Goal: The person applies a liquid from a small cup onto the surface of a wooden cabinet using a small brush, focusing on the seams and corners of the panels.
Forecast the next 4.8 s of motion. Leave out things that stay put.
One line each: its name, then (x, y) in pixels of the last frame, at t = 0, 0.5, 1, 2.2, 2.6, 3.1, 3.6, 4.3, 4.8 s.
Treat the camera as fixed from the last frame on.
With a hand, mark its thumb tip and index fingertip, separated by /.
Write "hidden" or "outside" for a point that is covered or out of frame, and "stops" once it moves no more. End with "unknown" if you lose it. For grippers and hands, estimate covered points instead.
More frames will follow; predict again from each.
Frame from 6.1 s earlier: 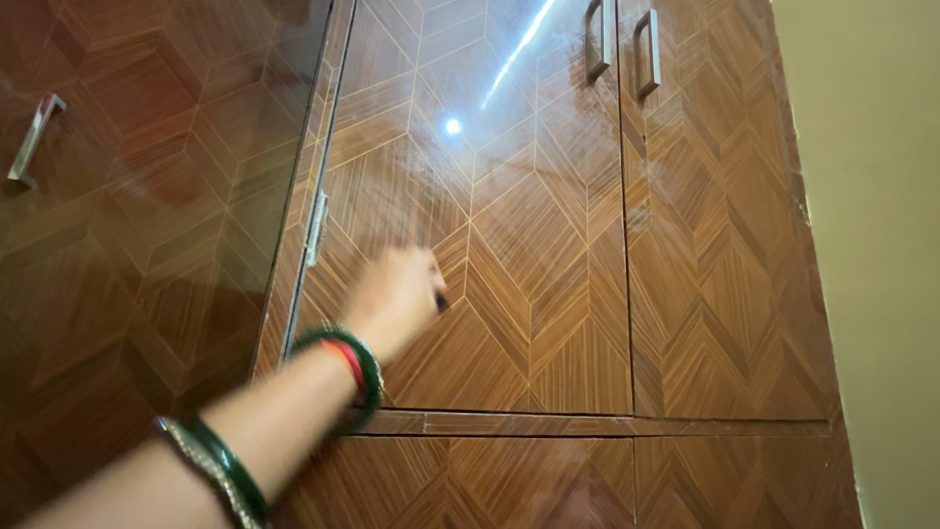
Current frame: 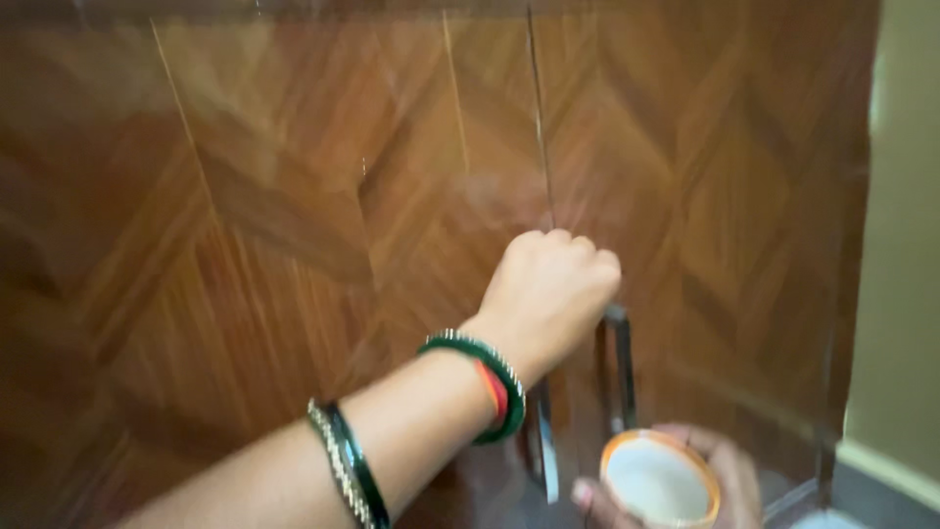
small orange and white cup: (660, 483) (674, 474) (674, 475) (664, 482) (668, 480) (668, 466) (666, 470) (644, 469) (656, 462)
small black brush: hidden hidden (635, 365) (547, 273) (542, 273) (534, 274) hidden hidden hidden
left hand: (582, 280)/(580, 284) (552, 251)/(556, 245) (646, 365)/(650, 370) (544, 293)/(532, 298) (560, 325)/(561, 324) (530, 292)/(523, 290) (526, 353)/(525, 354) (499, 368)/(501, 368) (520, 370)/(524, 364)
right hand: (602, 468)/(674, 430) (600, 477)/(653, 431) (609, 482)/(667, 437) (597, 486)/(655, 447) (601, 482)/(658, 441) (612, 477)/(707, 435) (680, 432)/(637, 436) (598, 483)/(674, 427) (618, 484)/(669, 415)

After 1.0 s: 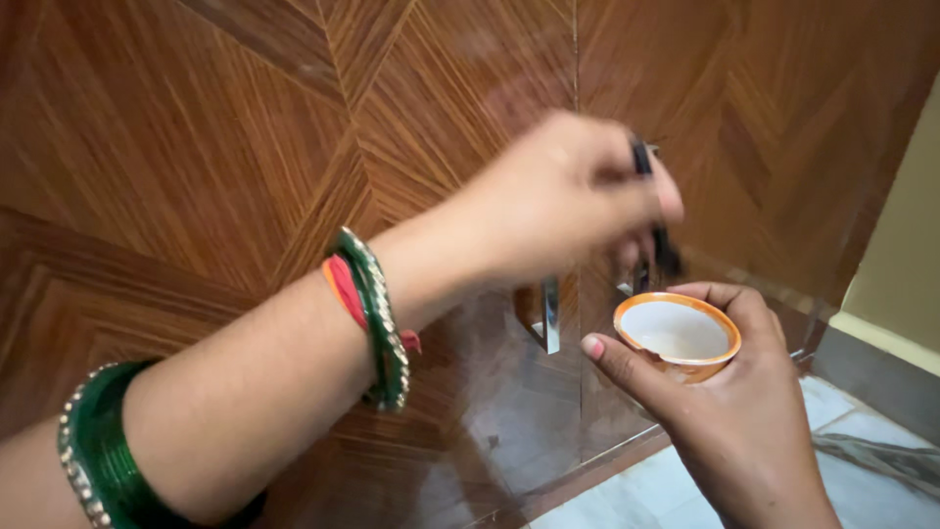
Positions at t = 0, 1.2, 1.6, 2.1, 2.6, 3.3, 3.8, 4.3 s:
small orange and white cup: (677, 338) (664, 346) (669, 344) (666, 333) (659, 342) (644, 333) stops
small black brush: (652, 206) (545, 105) (538, 104) (528, 102) hidden hidden hidden (515, 131)
left hand: (668, 202)/(669, 213) (539, 133)/(524, 141) (558, 174)/(560, 173) (523, 127)/(513, 127) (516, 204)/(515, 206) (483, 220)/(485, 219) (509, 223)/(514, 215) (518, 127)/(505, 132)
right hand: (605, 347)/(672, 301) (590, 353)/(655, 314) (595, 348)/(660, 307) (605, 345)/(712, 301) (678, 304)/(631, 311) (592, 349)/(681, 289) (611, 352)/(674, 281) (671, 295)/(639, 306)

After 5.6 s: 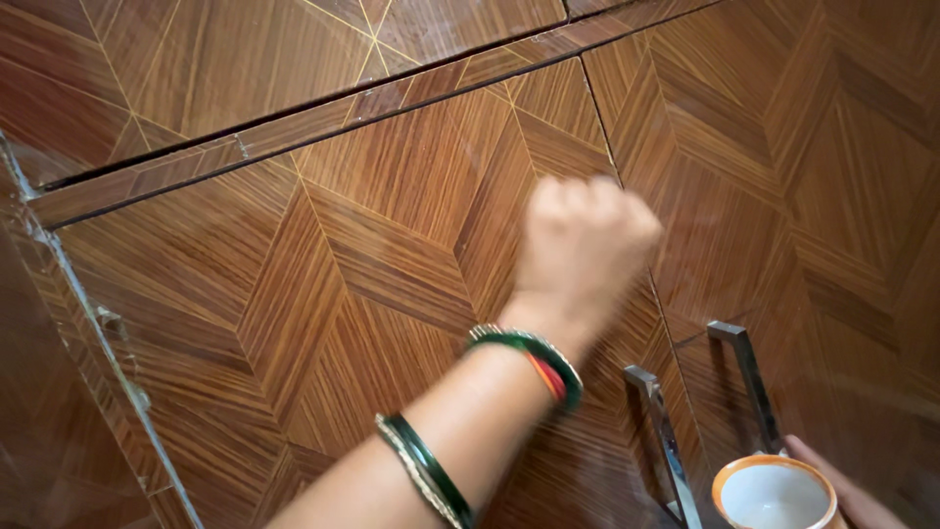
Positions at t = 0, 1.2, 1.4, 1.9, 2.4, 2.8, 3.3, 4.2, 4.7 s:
small orange and white cup: (775, 497) (759, 501) (773, 494) (761, 499) (769, 499) (766, 501) (773, 503) (771, 507) (751, 511)
small black brush: hidden hidden hidden (610, 308) (610, 269) (610, 237) (611, 199) (531, 191) (574, 337)
left hand: (617, 214)/(614, 227) (580, 215)/(574, 223) (582, 221)/(576, 225) (604, 299)/(584, 302) (575, 248)/(572, 258) (628, 307)/(618, 314) (620, 239)/(619, 243) (543, 235)/(545, 242) (575, 342)/(570, 349)
right hand: (798, 465)/(778, 432) (793, 466)/(753, 449) (809, 489)/(770, 461) (773, 524)/(772, 446) (742, 520)/(773, 436) outside/(778, 443) (777, 525)/(777, 455) (731, 511)/(788, 448) outside/(761, 452)

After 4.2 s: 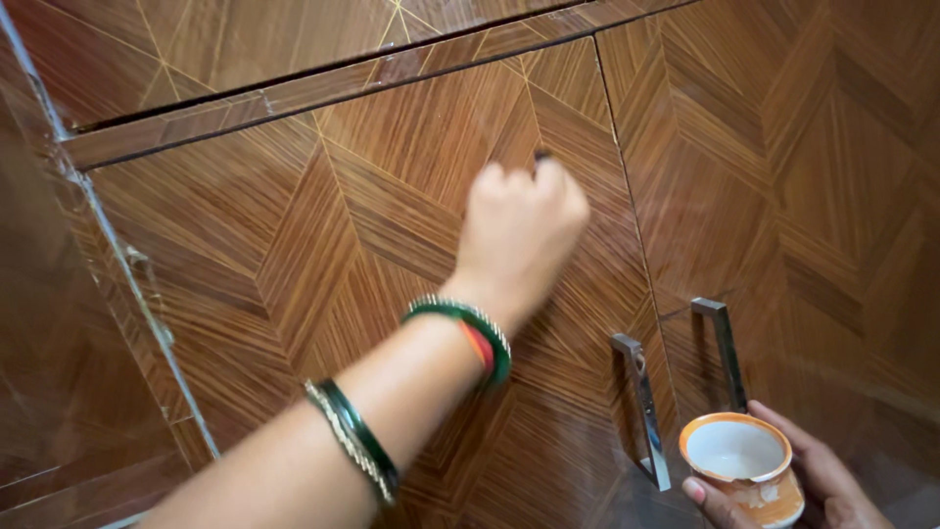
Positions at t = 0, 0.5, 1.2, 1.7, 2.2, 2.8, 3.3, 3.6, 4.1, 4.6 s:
small orange and white cup: (740, 464) (722, 466) (696, 471) (687, 473) (697, 445) (673, 460) (672, 468) (666, 475) (664, 479) (647, 493)
small black brush: (542, 157) (573, 300) (546, 326) (502, 206) (532, 339) hidden hidden hidden (480, 340) hidden
left hand: (550, 201)/(552, 208) (574, 304)/(568, 311) (552, 364)/(554, 345) (507, 213)/(494, 230) (541, 384)/(544, 355) (422, 178)/(424, 185) (535, 425)/(529, 420) (468, 316)/(460, 325) (478, 389)/(478, 374) (480, 287)/(480, 285)
right hand: (705, 467)/(761, 413) (687, 484)/(736, 415) (660, 492)/(709, 418) (654, 495)/(701, 418) (700, 432)/(686, 405) (653, 469)/(680, 416) (679, 423)/(652, 449) (671, 428)/(640, 451) (653, 461)/(638, 461) (619, 501)/(653, 439)

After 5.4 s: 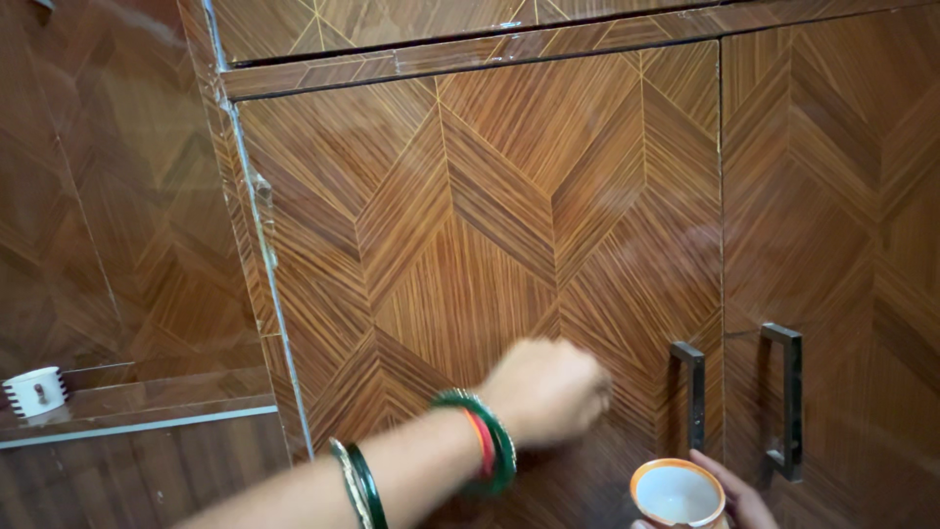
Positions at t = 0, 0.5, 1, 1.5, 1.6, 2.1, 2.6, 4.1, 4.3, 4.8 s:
small orange and white cup: (679, 497) (680, 506) (689, 506) (698, 505) (694, 505) (677, 500) (665, 494) (639, 503) (639, 502) (658, 503)
small black brush: hidden (592, 203) (617, 328) (627, 334) (630, 417) (616, 434) (602, 452) (459, 157) (486, 253) (490, 276)
left hand: (598, 405)/(590, 409) (586, 247)/(585, 251) (615, 332)/(612, 340) (623, 386)/(626, 354) (630, 462)/(629, 435) (561, 217)/(553, 228) (581, 436)/(580, 427) (455, 191)/(454, 186) (476, 294)/(490, 269) (552, 410)/(551, 410)
right hand: (697, 455)/(656, 468) (690, 464)/(653, 481) (656, 511)/(707, 462) (709, 468)/(671, 482) (714, 479)/(690, 476) (678, 470)/(653, 479) (630, 522)/(675, 438) outside/(647, 448) outside/(647, 449) (626, 528)/(663, 451)

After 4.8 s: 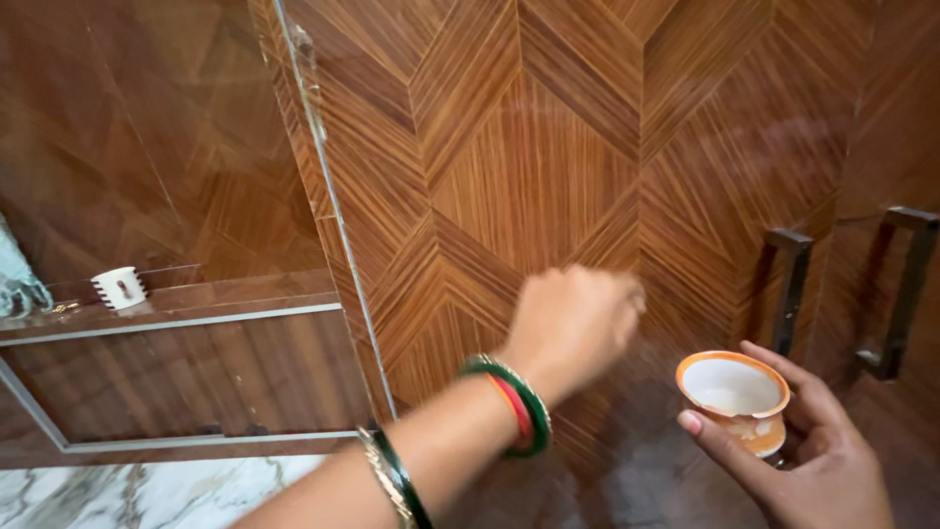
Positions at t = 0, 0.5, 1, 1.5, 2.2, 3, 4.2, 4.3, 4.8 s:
small orange and white cup: (734, 401) (707, 406) (712, 410) (726, 403) (716, 406) (748, 400) (810, 396) (816, 395) (828, 395)
small black brush: (567, 153) (569, 180) (577, 200) (584, 220) hidden hidden hidden hidden hidden
left hand: (627, 304)/(625, 305) (564, 226)/(574, 197) (604, 261)/(593, 268) (575, 278)/(591, 248) (579, 95)/(582, 98) (639, 187)/(640, 193) (678, 61)/(683, 72) (668, 118)/(679, 101) (688, 372)/(676, 381)
right hand: (696, 423)/(743, 352) (674, 432)/(716, 360) (683, 427)/(733, 362) (693, 422)/(749, 360) (688, 429)/(726, 362) (715, 422)/(762, 355) (767, 414)/(823, 350) (774, 416)/(832, 352) (783, 413)/(842, 344)

